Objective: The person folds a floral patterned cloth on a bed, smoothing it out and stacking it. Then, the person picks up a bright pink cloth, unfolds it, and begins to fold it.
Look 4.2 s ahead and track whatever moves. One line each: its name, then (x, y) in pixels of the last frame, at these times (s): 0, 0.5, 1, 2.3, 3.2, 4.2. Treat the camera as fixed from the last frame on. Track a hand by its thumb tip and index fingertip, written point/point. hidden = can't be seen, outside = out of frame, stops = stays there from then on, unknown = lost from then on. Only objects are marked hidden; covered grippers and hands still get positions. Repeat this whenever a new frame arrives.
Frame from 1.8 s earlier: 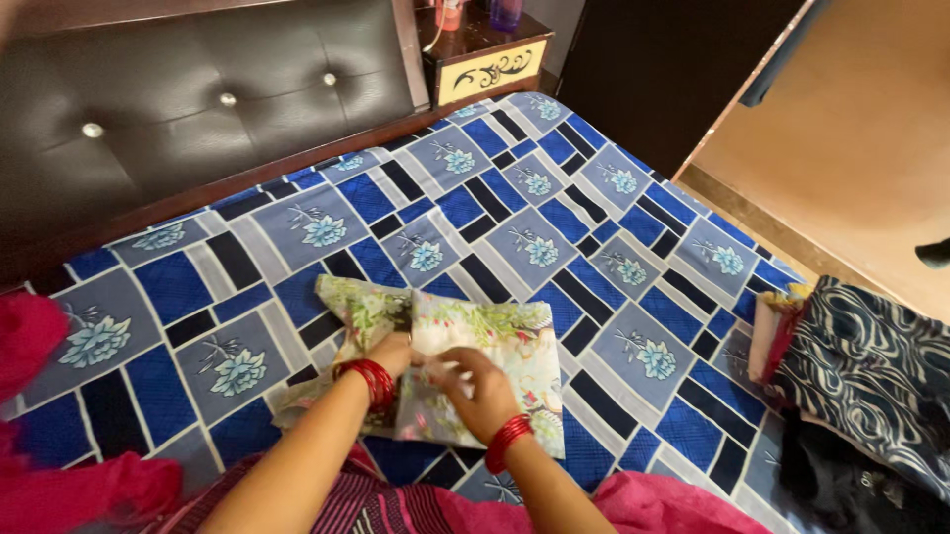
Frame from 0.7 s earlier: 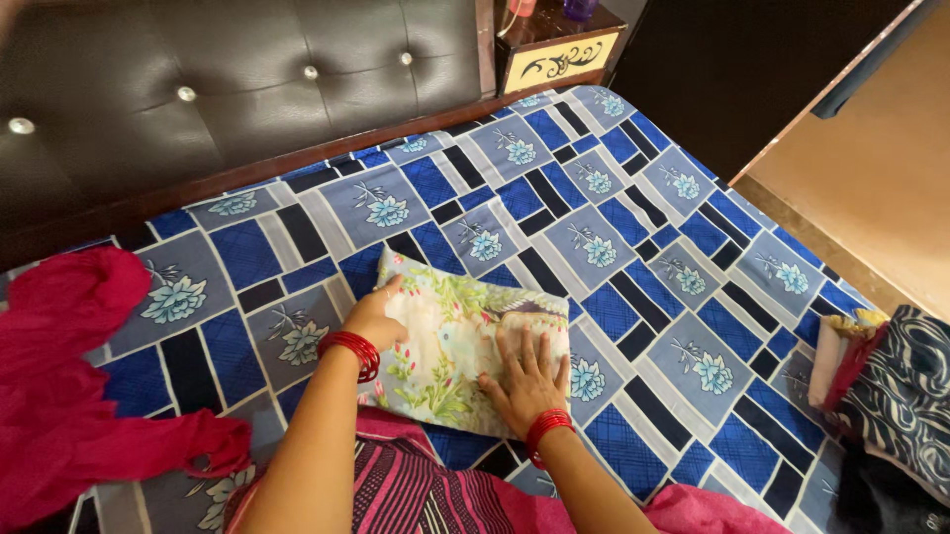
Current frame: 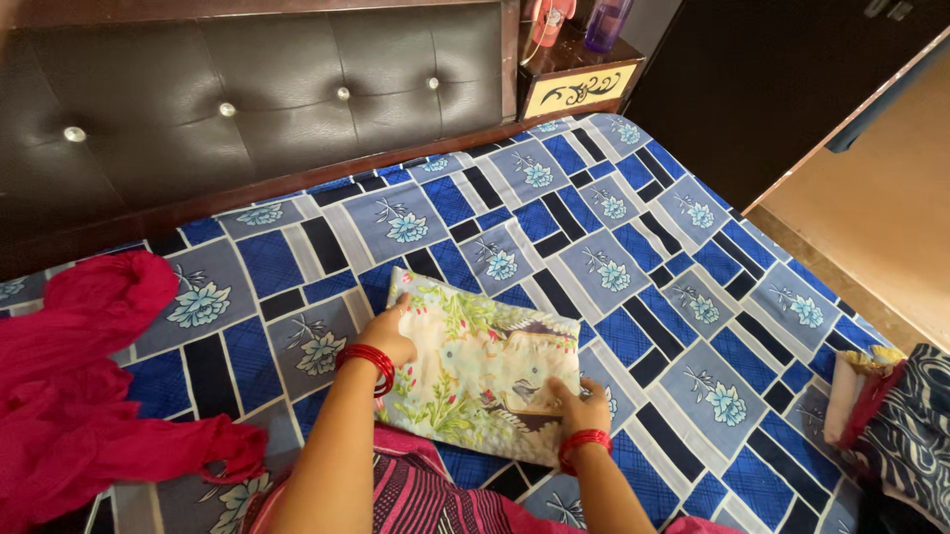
floral patterned cloth: (478, 366) (559, 380) (548, 380) (552, 378) (555, 376) (623, 354)
left hand: (407, 355)/(405, 294) (490, 392)/(487, 321) (486, 382)/(477, 305) (529, 335)/(507, 297) (584, 391)/(537, 358) (538, 327)/(541, 310)
right hand: (553, 382)/(576, 379) (634, 399)/(677, 376) (618, 398)/(658, 380) (577, 337)/(608, 316) (628, 402)/(637, 386) (686, 380)/(633, 352)

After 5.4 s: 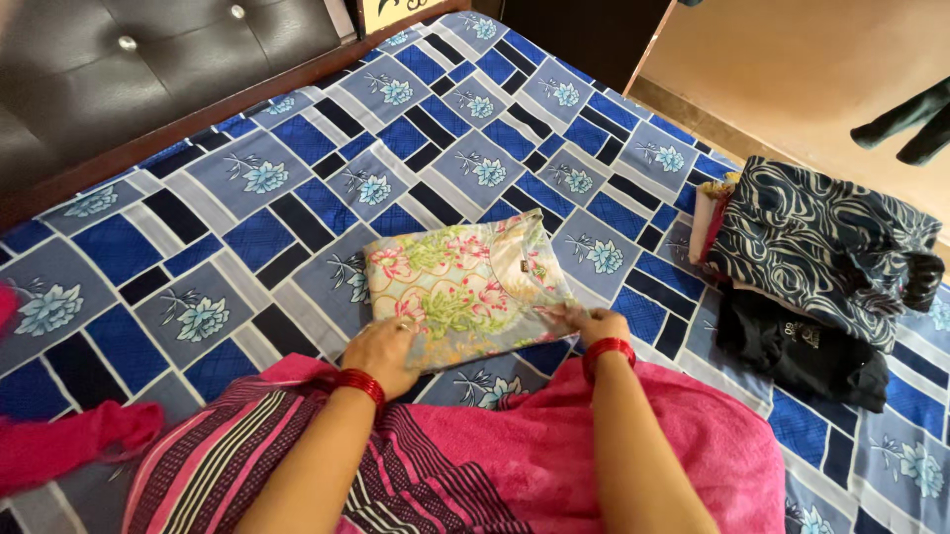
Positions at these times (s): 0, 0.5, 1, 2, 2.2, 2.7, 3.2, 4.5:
floral patterned cloth: (466, 289) (468, 286) (468, 293) (470, 309) (467, 314) (465, 314) (466, 299) (466, 299)
left hand: (418, 365)/(415, 327) (420, 364)/(430, 355) (427, 377)/(428, 361) (405, 244)/(393, 240) (401, 251)/(384, 260) (379, 257)/(371, 257) (446, 288)/(414, 251) (437, 308)/(410, 268)
right hand: (573, 315)/(582, 318) (585, 306)/(583, 301) (595, 310)/(596, 311) (559, 214)/(561, 231) (539, 219)/(544, 232) (546, 230)/(552, 230) (447, 262)/(461, 233) (438, 313)/(448, 276)

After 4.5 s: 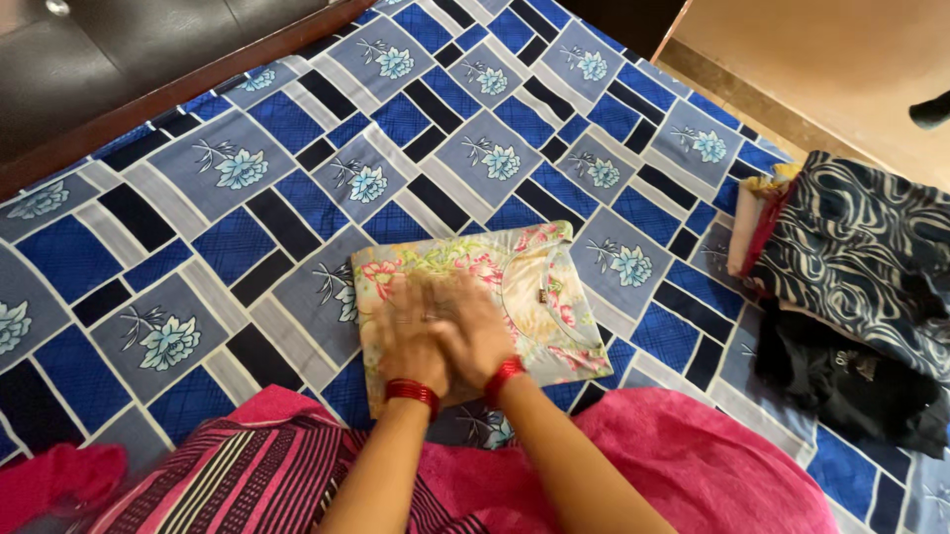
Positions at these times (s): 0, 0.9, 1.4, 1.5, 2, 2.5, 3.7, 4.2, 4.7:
floral patterned cloth: (475, 311) (475, 311) (475, 311) (475, 311) (476, 292) (449, 326) outside (941, 268) (949, 269)
left hand: (437, 321)/(407, 276) (387, 272)/(342, 243) (453, 369)/(416, 318) (435, 357)/(382, 312) (405, 322)/(400, 293) (377, 365)/(361, 290) (841, 236)/(856, 150) (822, 311)/(821, 261) (796, 322)/(791, 279)
right hand: (438, 328)/(451, 284) (543, 259)/(569, 235) (480, 348)/(500, 308) (515, 341)/(538, 309) (487, 350)/(451, 391) (558, 321)/(535, 310) outside (940, 354)/(927, 341) (899, 348)/(889, 342)

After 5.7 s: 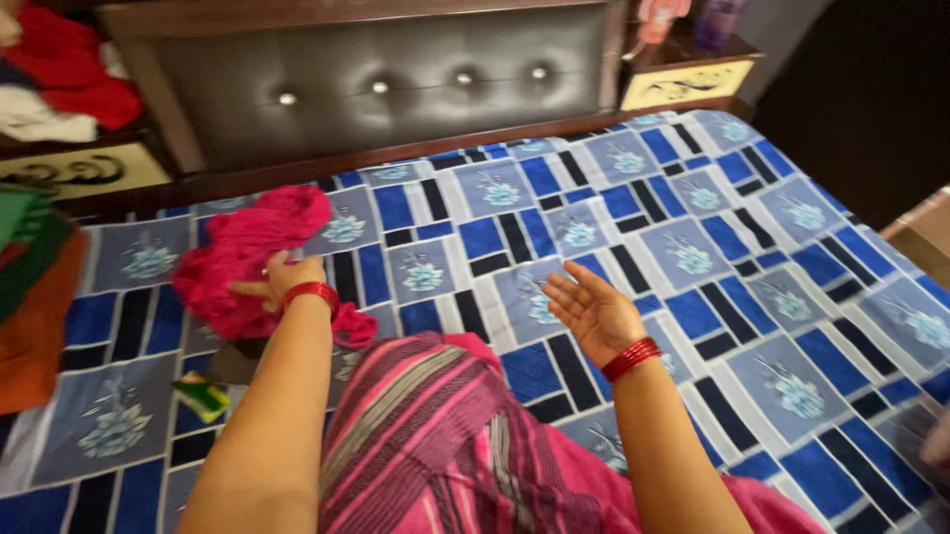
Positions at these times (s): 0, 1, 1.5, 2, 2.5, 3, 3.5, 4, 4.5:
bright pink cloth: (249, 264) (831, 318) (747, 331) (714, 333) (739, 333) (732, 300) (686, 337) (707, 343) (753, 340)
left hand: (314, 266)/(289, 259) (674, 325)/(699, 291) (625, 416)/(632, 352) (560, 314)/(565, 301) (602, 264)/(586, 230) (607, 255)/(629, 237) (506, 242)/(510, 219) (611, 320)/(604, 300) (595, 300)/(594, 262)
right hand: (587, 271)/(565, 265) (810, 347)/(812, 344) (674, 404)/(674, 391) (824, 404)/(819, 385) (844, 357)/(834, 352) (835, 355)/(841, 330) (849, 416)/(885, 384) (723, 404)/(724, 381) (745, 352)/(762, 346)

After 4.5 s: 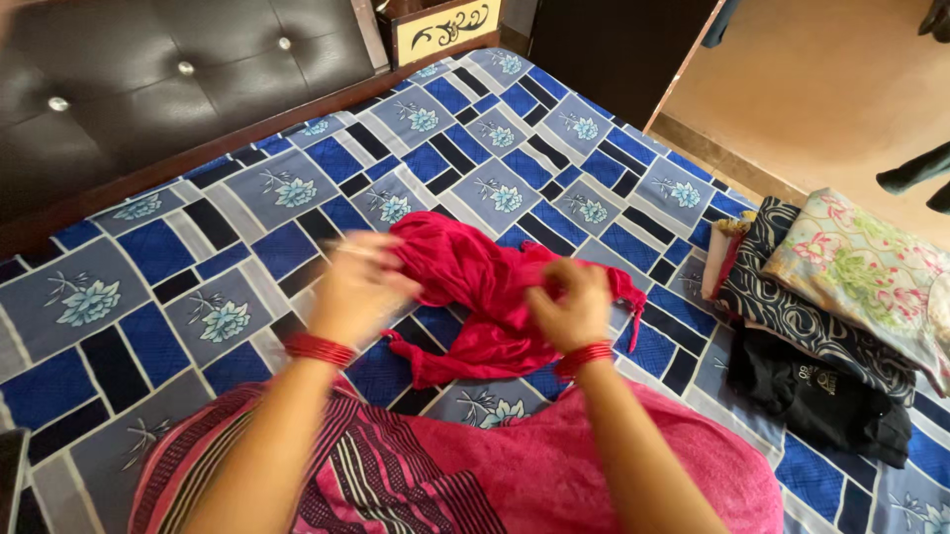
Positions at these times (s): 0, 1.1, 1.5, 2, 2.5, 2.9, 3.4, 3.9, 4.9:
bright pink cloth: (482, 297) (511, 278) (487, 309) (483, 292) (516, 178) (476, 258) (544, 144) (504, 163) (549, 157)
left hand: (394, 288)/(378, 251) (393, 267)/(396, 247) (496, 240)/(499, 228) (498, 198)/(504, 184) (325, 45)/(331, 45) (523, 99)/(506, 108) (409, 35)/(397, 28) outside outside
right hand: (542, 285)/(553, 274) (688, 197)/(697, 174) (507, 249)/(511, 221) (493, 223)/(498, 158) outside (502, 118)/(503, 78) outside outside outside

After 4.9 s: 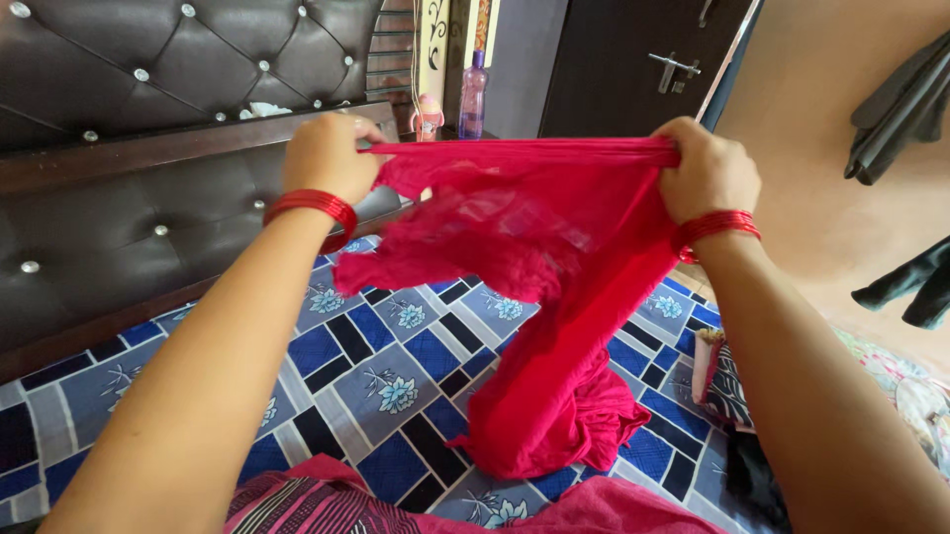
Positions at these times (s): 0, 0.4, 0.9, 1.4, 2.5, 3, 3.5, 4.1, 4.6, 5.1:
bright pink cloth: (549, 282) (521, 293) (498, 355) (508, 351) (497, 365) (464, 328) (474, 353) (439, 325) (460, 371) (471, 388)
left hand: (392, 159)/(390, 144) (335, 140)/(325, 131) (369, 194)/(370, 191) (468, 254)/(467, 240) (494, 262)/(496, 250) (293, 224)/(286, 213) (450, 247)/(448, 236) (276, 209)/(262, 204) (451, 254)/(445, 253) (507, 276)/(507, 281)
right hand: (660, 163)/(647, 147) (638, 231)/(650, 223) (573, 245)/(569, 246) (526, 246)/(526, 243) (525, 245)/(533, 238) (596, 250)/(603, 249) (521, 251)/(536, 264) (639, 245)/(630, 234) (524, 259)/(525, 261) (528, 269)/(520, 273)

